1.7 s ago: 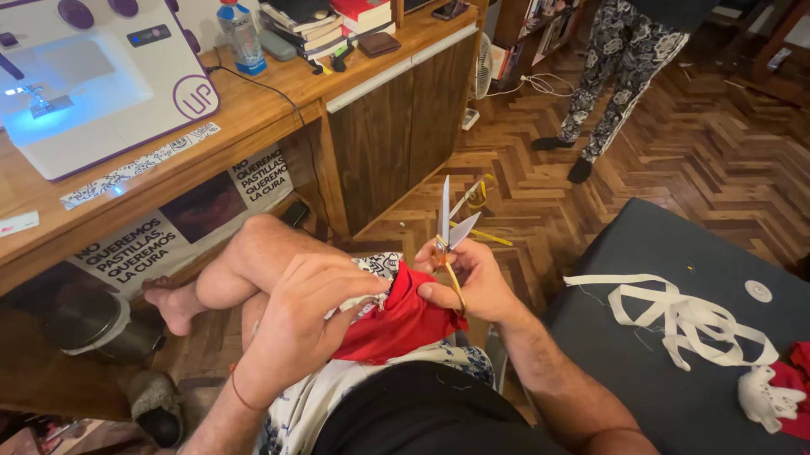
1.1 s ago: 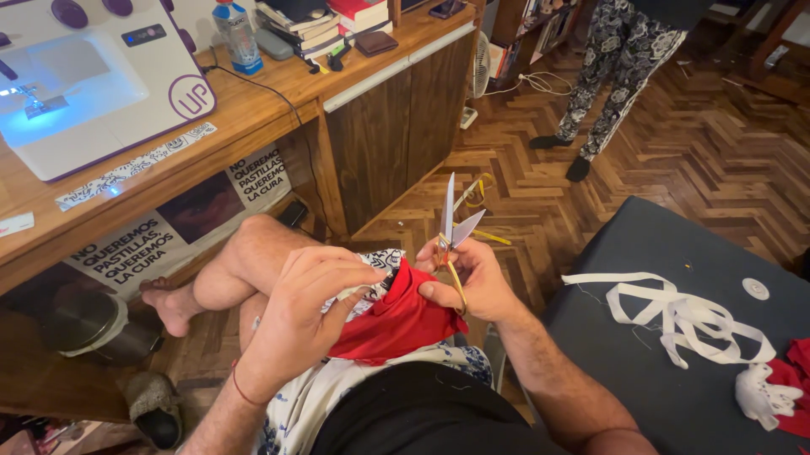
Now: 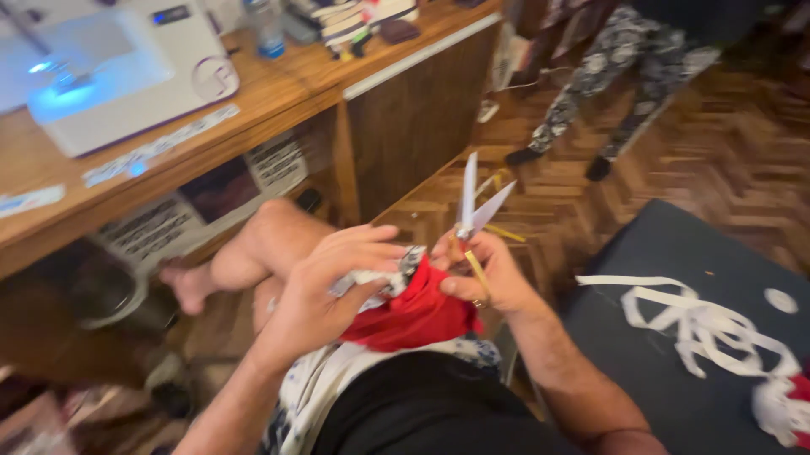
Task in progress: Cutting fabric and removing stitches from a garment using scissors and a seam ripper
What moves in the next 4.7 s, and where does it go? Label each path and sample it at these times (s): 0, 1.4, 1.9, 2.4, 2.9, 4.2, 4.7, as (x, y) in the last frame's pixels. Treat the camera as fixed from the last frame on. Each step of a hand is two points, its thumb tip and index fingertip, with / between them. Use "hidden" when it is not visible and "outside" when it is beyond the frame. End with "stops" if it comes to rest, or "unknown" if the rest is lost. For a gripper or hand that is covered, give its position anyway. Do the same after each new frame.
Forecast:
large gold-handled scissors: (464, 235) (449, 324) (434, 317) (457, 308) (503, 225) (465, 215) (461, 211)
red garment with black-and-white patterned trim: (408, 307) (392, 284) (385, 283) (384, 279) (381, 279) (356, 293) (356, 293)
left hand: (388, 278)/(398, 273) (376, 245)/(375, 237) (376, 243)/(370, 251) (376, 236)/(368, 242) (423, 255)/(418, 247) (399, 274)/(398, 263) (395, 274)/(393, 260)
right hand: (443, 283)/(454, 265) (482, 358)/(465, 370) (467, 349)/(443, 361) (456, 376)/(449, 352) (446, 277)/(470, 251) (424, 274)/(438, 238) (419, 271)/(432, 234)

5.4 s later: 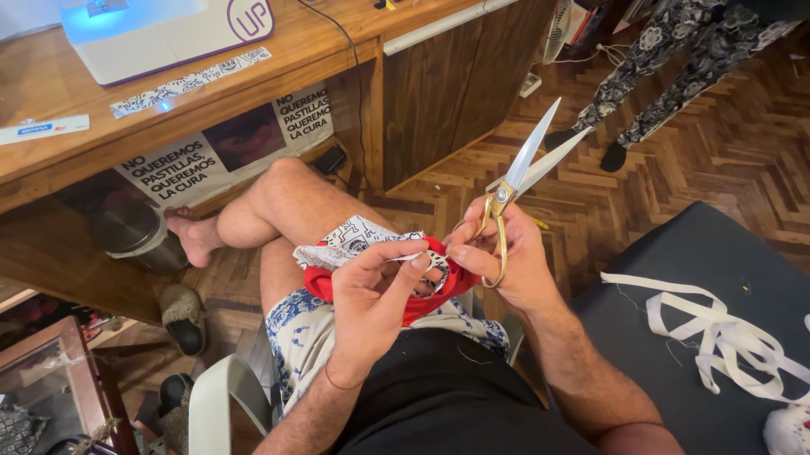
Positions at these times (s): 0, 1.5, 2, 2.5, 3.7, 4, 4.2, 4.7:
large gold-handled scissors: (502, 195) (506, 249) (474, 273) (466, 277) (535, 303) (540, 310) (534, 318) (555, 335)
red garment with black-and-white patterned trim: (385, 268) (403, 266) (394, 263) (391, 267) (404, 270) stops
left hand: (425, 255)/(426, 242) (405, 255)/(385, 243) (423, 271)/(393, 261) (424, 273)/(391, 265) (413, 268)/(402, 264) (414, 273)/(422, 295) (440, 311)/(432, 305) (442, 326)/(443, 328)
right hand: (448, 252)/(467, 215) (487, 315)/(487, 276) (460, 336)/(479, 269) (444, 335)/(472, 271) (587, 329)/(552, 350) (600, 343)/(559, 354) (590, 353)/(563, 364) (608, 371)/(591, 383)

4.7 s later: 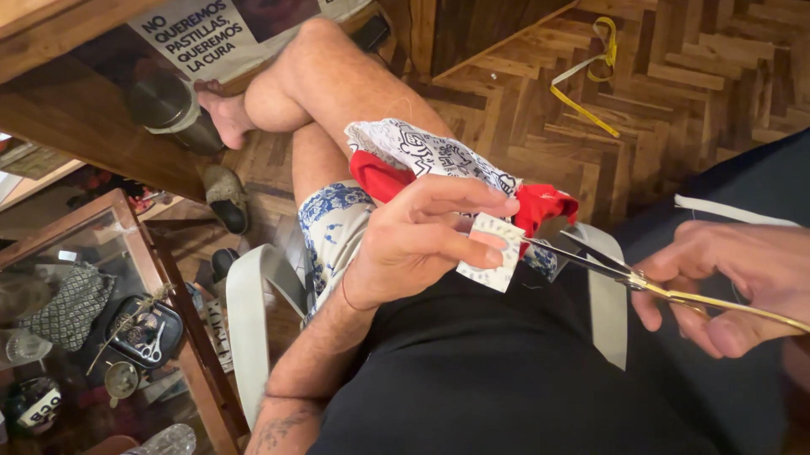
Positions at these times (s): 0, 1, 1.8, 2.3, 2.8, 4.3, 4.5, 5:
large gold-handled scissors: (637, 281) (631, 288) (567, 162) (577, 103) outside (533, 83) (538, 91) (523, 86)
red garment with black-and-white patterned trim: (458, 181) (463, 178) (453, 162) (446, 173) (447, 133) (429, 107) stops
left hand: (495, 254)/(497, 259) (490, 263)/(476, 291) (471, 248)/(460, 267) (487, 221)/(442, 190) (422, 109)/(374, 97) (410, 88)/(376, 80) (411, 88)/(377, 81) (407, 90)/(383, 78)
right hand: (717, 345)/(663, 335) (737, 342)/(648, 333) (514, 240)/(533, 210) (511, 200)/(530, 159) (533, 37)/(492, 52) (589, 61)/(551, 129) (584, 67)/(571, 150) (571, 40)/(555, 145)

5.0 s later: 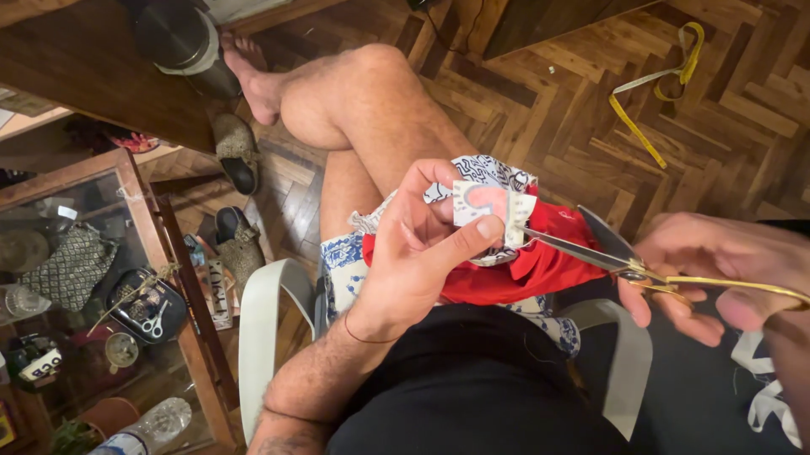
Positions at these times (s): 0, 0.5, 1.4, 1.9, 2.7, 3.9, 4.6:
large gold-handled scissors: (635, 269) (643, 278) (619, 263) (642, 272) (642, 271) (641, 270) (632, 272)
left hand: (490, 226)/(460, 191) (493, 223)/(462, 185) (508, 229)/(485, 188) (495, 230)/(465, 187) (498, 231)/(465, 190) (499, 225)/(468, 188) (508, 235)/(465, 198)
right hand: (742, 310)/(644, 325) (754, 302)/(651, 339) (724, 276)/(629, 321) (739, 300)/(659, 333) (735, 296)/(657, 330) (746, 293)/(660, 326) (719, 312)/(622, 278)

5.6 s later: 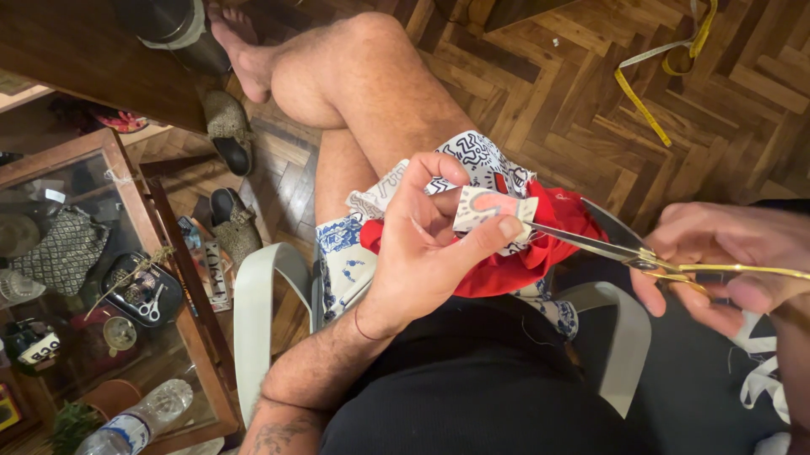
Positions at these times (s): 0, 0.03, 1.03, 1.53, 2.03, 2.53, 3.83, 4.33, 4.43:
large gold-handled scissors: (645, 259) (646, 259) (605, 222) (635, 261) (633, 259) (632, 263) (581, 12) outside outside
red garment with black-and-white patterned trim: (499, 245) (499, 246) (491, 233) (501, 235) (499, 236) (499, 236) (465, 191) (397, 144) (399, 145)
left hand: (512, 226)/(464, 188) (512, 227)/(464, 189) (521, 226)/(479, 192) (506, 218)/(458, 189) (511, 220)/(465, 190) (510, 220)/(470, 193) (427, 106)/(352, 88) (381, 42)/(321, 22) (384, 51)/(328, 35)
right hand: (750, 295)/(647, 288) (747, 294)/(649, 301) (691, 266)/(618, 286) (732, 308)/(653, 319) (733, 298)/(651, 316) (737, 292)/(656, 318) (473, 113)/(519, 80) (413, 59)/(457, 33) (416, 63)/(462, 39)

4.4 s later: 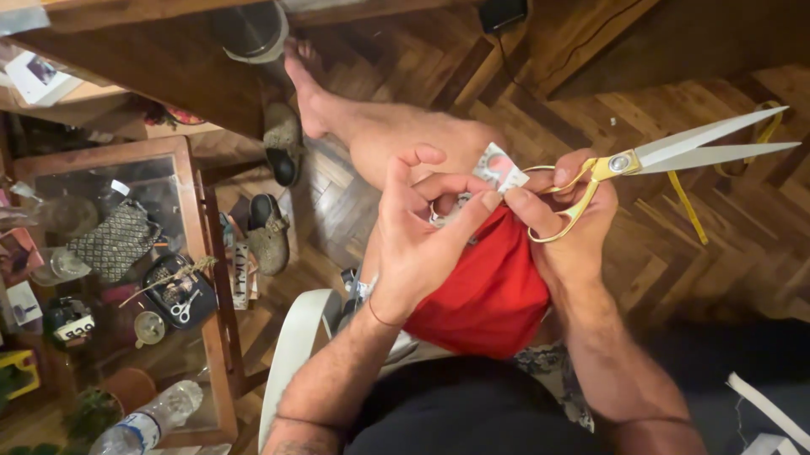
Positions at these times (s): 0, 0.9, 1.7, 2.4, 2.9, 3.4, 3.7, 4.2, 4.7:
large gold-handled scissors: (621, 163) (641, 175) (696, 174) outside outside outside stops
red garment with black-and-white patterned trim: (481, 272) (487, 273) (508, 267) (565, 271) (591, 332) (626, 415) outside outside outside
left hand: (491, 194)/(442, 167) (493, 214)/(472, 190) (493, 199)/(475, 191) (538, 228)/(518, 205) unknown
right hand: (510, 192)/(559, 184) (520, 193)/(576, 189) (598, 220)/(619, 195) outside outside (647, 410)/(673, 349) outside outside outside

